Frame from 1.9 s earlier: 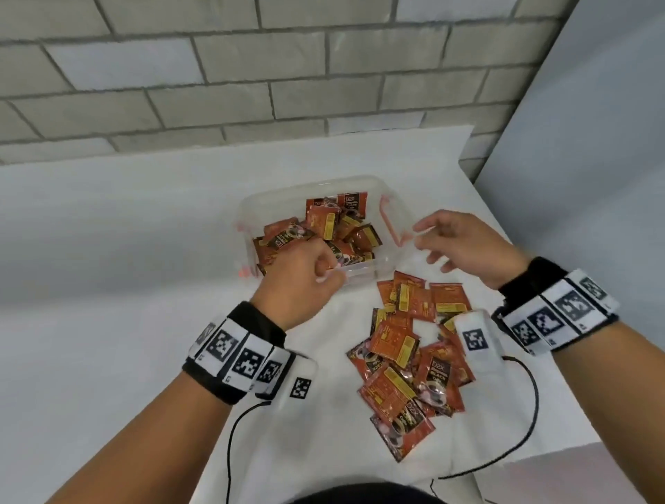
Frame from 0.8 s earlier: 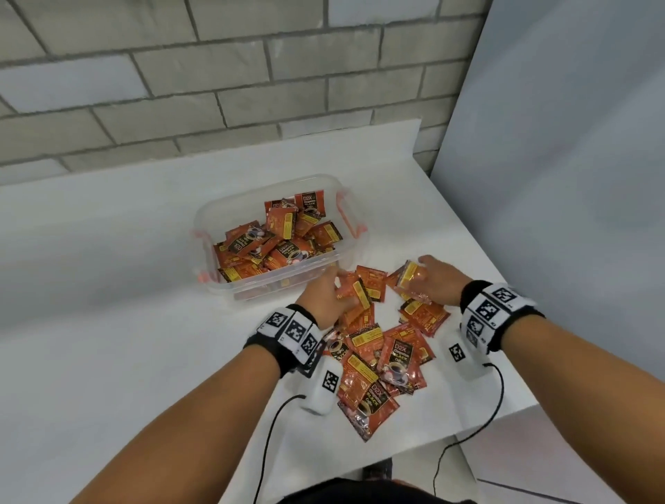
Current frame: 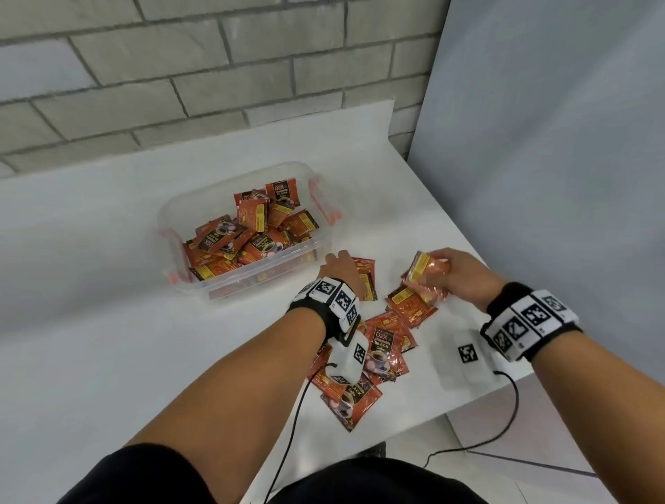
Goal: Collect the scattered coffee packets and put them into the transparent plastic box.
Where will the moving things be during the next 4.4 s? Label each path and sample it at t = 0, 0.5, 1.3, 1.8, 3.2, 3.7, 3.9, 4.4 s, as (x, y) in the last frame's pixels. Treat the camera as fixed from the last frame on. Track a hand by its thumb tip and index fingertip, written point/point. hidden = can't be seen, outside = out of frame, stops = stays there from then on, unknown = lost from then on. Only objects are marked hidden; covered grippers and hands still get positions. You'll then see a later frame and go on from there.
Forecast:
handful of orange coffee packets: (363, 280) (358, 268) (357, 274) (355, 256) (219, 256) stops
handful of orange coffee packets: (425, 274) (408, 303) (407, 296) (411, 262) (253, 234) stops
handful of orange coffee packets: (328, 376) (328, 376) (328, 376) (328, 376) (328, 376) (325, 363) (311, 342) (305, 340)
handful of orange coffee packets: (384, 350) (384, 350) (384, 350) (384, 350) (384, 350) (379, 345) (378, 328) (376, 339)
left hand: (355, 287)/(344, 261) (352, 276)/(345, 265) (347, 273)/(317, 259) (350, 264)/(342, 254) (277, 296)/(272, 295) (317, 340)/(301, 326) (295, 320)/(292, 313) (309, 334)/(291, 314)
right hand: (416, 280)/(424, 258) (405, 319)/(404, 280) (404, 314)/(415, 289) (413, 263)/(418, 249) (345, 289)/(344, 277) (370, 355)/(362, 317) (371, 325)/(360, 296) (375, 357)/(365, 323)

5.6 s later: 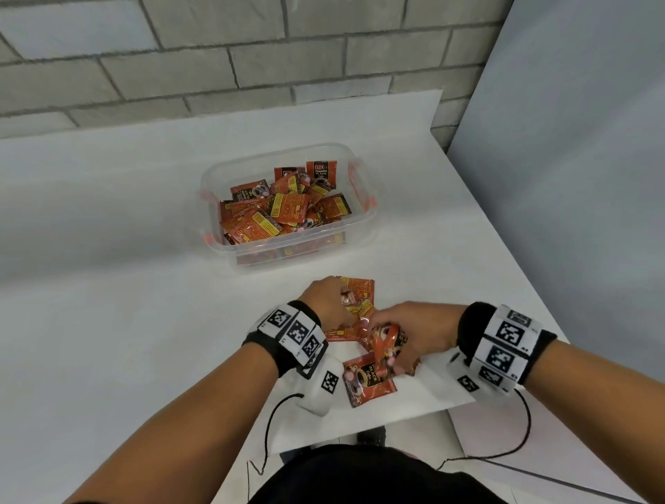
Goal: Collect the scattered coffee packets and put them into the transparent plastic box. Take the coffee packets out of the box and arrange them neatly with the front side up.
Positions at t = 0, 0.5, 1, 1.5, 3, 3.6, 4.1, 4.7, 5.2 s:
transparent plastic box: (288, 205) (288, 205) (288, 205) (288, 205) (320, 270) (317, 277) stops
pile of orange coffee packets: (285, 206) (285, 206) (285, 206) (285, 206) (285, 206) (285, 206) (301, 283) stops
handful of orange coffee packets: (351, 315) (357, 316) (310, 314) (249, 201) hidden hidden hidden hidden hidden
handful of orange coffee packets: (387, 343) (378, 360) (362, 281) (296, 193) hidden hidden hidden hidden hidden
orange coffee packet: (359, 290) (359, 290) (359, 290) (359, 290) (292, 263) (299, 281) (282, 305) (302, 307) (302, 307)
left hand: (356, 319)/(347, 289) (357, 335)/(364, 301) (306, 314)/(303, 301) (248, 205)/(240, 190) (245, 294)/(216, 254) (230, 280)/(207, 262) (227, 281)/(214, 251) (228, 288)/(218, 254) (229, 291)/(221, 254)
right hand: (392, 374)/(367, 343) (386, 383)/(351, 344) (363, 299)/(367, 280) (296, 194)/(301, 181) (295, 264)/(304, 248) (313, 266)/(325, 242) (291, 284)/(308, 253) (305, 245)/(319, 268) (331, 226)/(352, 233)

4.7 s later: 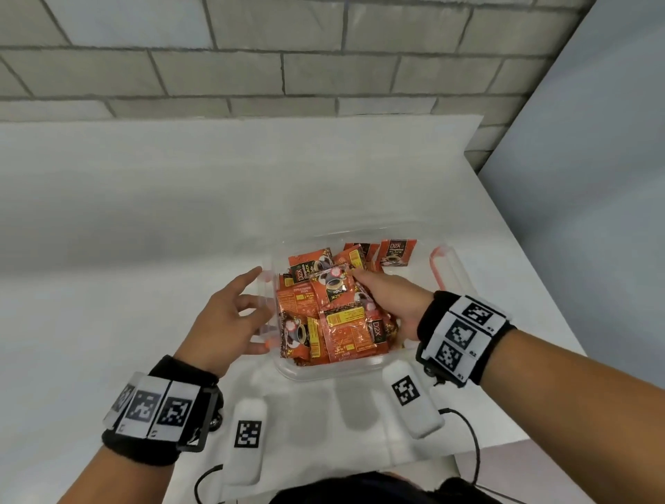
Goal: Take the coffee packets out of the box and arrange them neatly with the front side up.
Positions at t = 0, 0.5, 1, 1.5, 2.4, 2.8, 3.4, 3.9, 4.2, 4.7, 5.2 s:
pile of orange coffee packets: (337, 304) (334, 305) (333, 304) (324, 306) (319, 308) (325, 307) (323, 306) (318, 307) stops
right hand: (353, 266)/(359, 289) (380, 248)/(394, 256) (370, 259)/(380, 262) (312, 253)/(332, 268) (324, 262)/(341, 285) (351, 258)/(357, 280) (339, 251)/(343, 279) (317, 252)/(337, 256) (316, 248)/(333, 256) (346, 325)/(334, 261) (347, 330)/(330, 265)

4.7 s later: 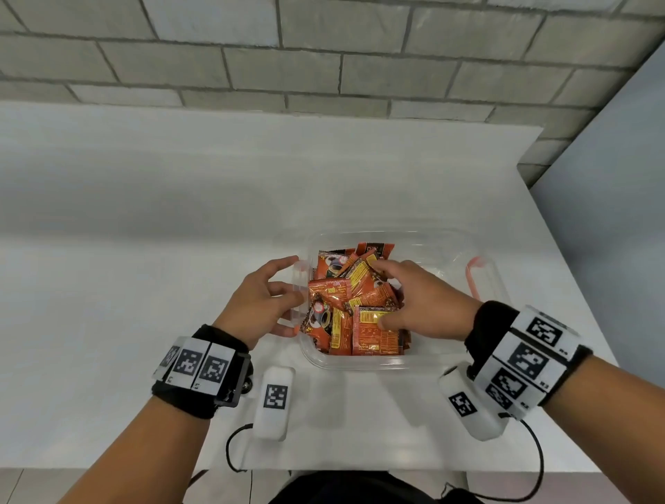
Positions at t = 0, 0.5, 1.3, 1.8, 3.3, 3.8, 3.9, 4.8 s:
pile of orange coffee packets: (351, 302) (351, 303) (398, 338) stops
stack of orange coffee packets: hidden hidden (403, 303) (452, 251) (400, 273) (406, 276) (405, 275) (414, 252)
left hand: (306, 291)/(299, 257) (306, 291)/(299, 258) (303, 289)/(296, 256) (425, 224)/(385, 220) (399, 270)/(409, 267) (416, 263)/(415, 264) (417, 255)/(420, 265) (416, 268)/(418, 250)
right hand: (375, 322)/(370, 258) (376, 327)/(367, 261) (395, 302)/(390, 279) (444, 254)/(438, 218) (451, 276)/(456, 263) (446, 281)/(437, 263) (439, 284)/(429, 262) (451, 260)/(440, 244)

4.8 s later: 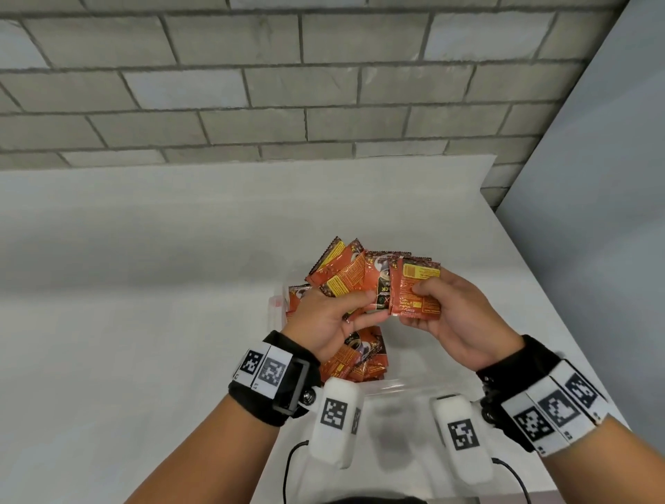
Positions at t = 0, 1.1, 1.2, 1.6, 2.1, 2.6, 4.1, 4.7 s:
stack of orange coffee packets: (374, 280) (371, 280) (367, 278) (379, 292) (388, 301) (388, 291) (379, 310) (361, 288)
left hand: (376, 295)/(377, 277) (347, 267)/(360, 266) (346, 269)/(352, 267) (352, 282)/(367, 279) (356, 270)/(379, 291) (375, 266)/(378, 274) (396, 300)/(397, 283) (372, 292)/(376, 293)
right hand: (409, 284)/(398, 270) (406, 283)/(395, 273) (411, 285)/(400, 274) (409, 295)/(397, 285) (414, 298)/(397, 278) (401, 288)/(386, 269) (386, 316)/(394, 255) (374, 321)/(371, 300)

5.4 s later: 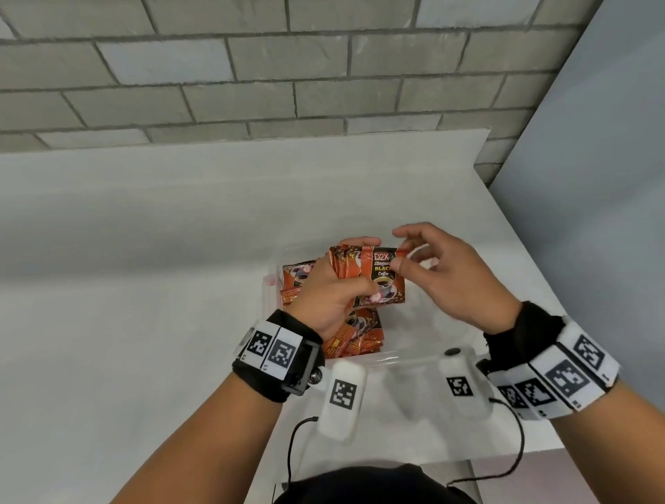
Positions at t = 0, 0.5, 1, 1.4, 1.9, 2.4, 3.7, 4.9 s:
stack of orange coffee packets: (355, 270) (322, 256) (309, 255) (310, 257) (308, 258) (309, 260) (320, 262) (331, 258)
orange and black coffee packet: (387, 276) (409, 257) (397, 261) (395, 261) (391, 260) (391, 262) (385, 258) hidden
orange and black coffee packet: hidden hidden hidden hidden hidden hidden (329, 271) (373, 255)
left hand: (383, 292)/(383, 244) (346, 244)/(347, 241) (329, 244)/(332, 239) (327, 243)/(334, 240) (326, 246)/(328, 243) (329, 247)/(333, 245) (326, 253)/(335, 237) (368, 262)/(355, 230)
right hand: (390, 261)/(388, 236) (413, 235)/(411, 239) (415, 243)/(413, 243) (413, 243)/(413, 243) (413, 239)/(414, 242) (412, 240)/(411, 242) (389, 215)/(396, 222) (391, 251)/(388, 247)

